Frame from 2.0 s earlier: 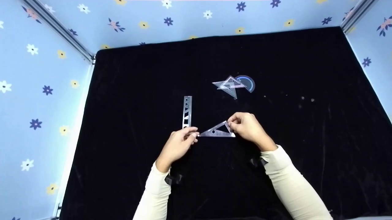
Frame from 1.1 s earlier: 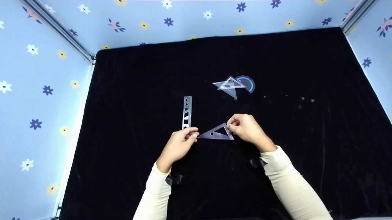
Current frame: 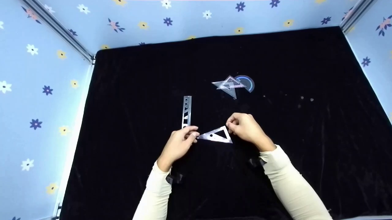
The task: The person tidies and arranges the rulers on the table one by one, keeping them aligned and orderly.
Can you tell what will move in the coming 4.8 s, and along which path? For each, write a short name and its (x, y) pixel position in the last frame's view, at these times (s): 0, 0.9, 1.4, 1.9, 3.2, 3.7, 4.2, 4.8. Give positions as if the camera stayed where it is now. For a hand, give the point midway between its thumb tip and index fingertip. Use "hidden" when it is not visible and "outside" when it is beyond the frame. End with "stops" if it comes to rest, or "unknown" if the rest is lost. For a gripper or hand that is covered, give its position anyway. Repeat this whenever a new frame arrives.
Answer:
left hand: (193, 128) (191, 120) (200, 110) (208, 98) (212, 93) (214, 92) (215, 94) (211, 89)
right hand: (223, 122) (229, 113) (235, 108) (237, 106) (238, 93) stops

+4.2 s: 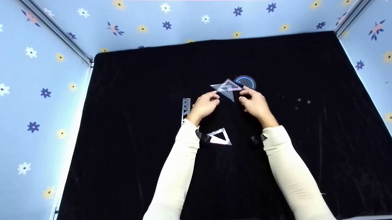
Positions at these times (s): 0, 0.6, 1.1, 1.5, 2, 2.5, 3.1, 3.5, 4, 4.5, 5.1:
left hand: (214, 97) (210, 91) (207, 85) stops
right hand: (236, 93) (237, 94) (237, 98) (231, 103) (230, 103) (231, 103) (231, 102) stops

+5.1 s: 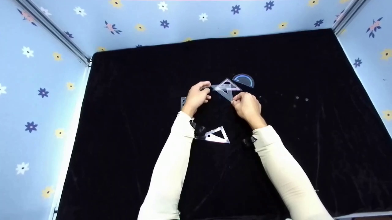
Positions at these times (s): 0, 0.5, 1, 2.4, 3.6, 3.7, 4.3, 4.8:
clear gray 45-degree set square: (225, 90) (224, 91) (224, 91) (223, 92) (225, 94) (225, 95) (230, 101) (234, 106)
left hand: (205, 84) (205, 82) (207, 85) (206, 87) (206, 95) (206, 96) (212, 103) (214, 109)
right hand: (228, 98) (229, 97) (228, 98) (229, 99) (234, 99) (234, 99) (240, 104) (244, 110)

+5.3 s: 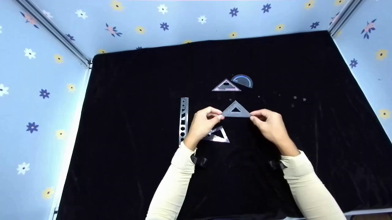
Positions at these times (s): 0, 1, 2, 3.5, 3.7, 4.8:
clear gray 45-degree set square: (236, 110) (241, 119) (246, 126) (246, 131) stops
left hand: (217, 113) (222, 121) (228, 128) (227, 135) stops
right hand: (246, 113) (252, 120) (258, 128) (258, 133) stops

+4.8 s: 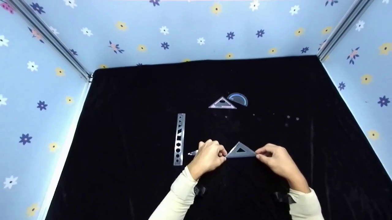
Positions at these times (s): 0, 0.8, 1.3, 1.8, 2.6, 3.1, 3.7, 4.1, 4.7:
left hand: (221, 154) (220, 154) (219, 153) (216, 151) (214, 143) (213, 141) (212, 139) (210, 138) (206, 130)
right hand: (252, 152) (251, 152) (251, 153) (252, 154) (255, 153) (255, 149) (254, 146) (250, 146) (245, 139)

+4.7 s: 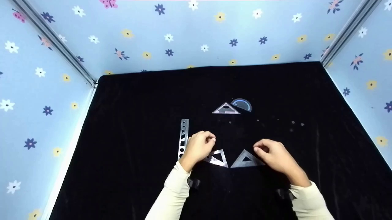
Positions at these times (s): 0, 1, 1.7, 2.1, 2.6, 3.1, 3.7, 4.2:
left hand: (210, 136) (209, 126) (209, 119) (209, 115) (208, 113) stops
right hand: (250, 145) (244, 131) (242, 122) (240, 118) (238, 114) (236, 111) stops

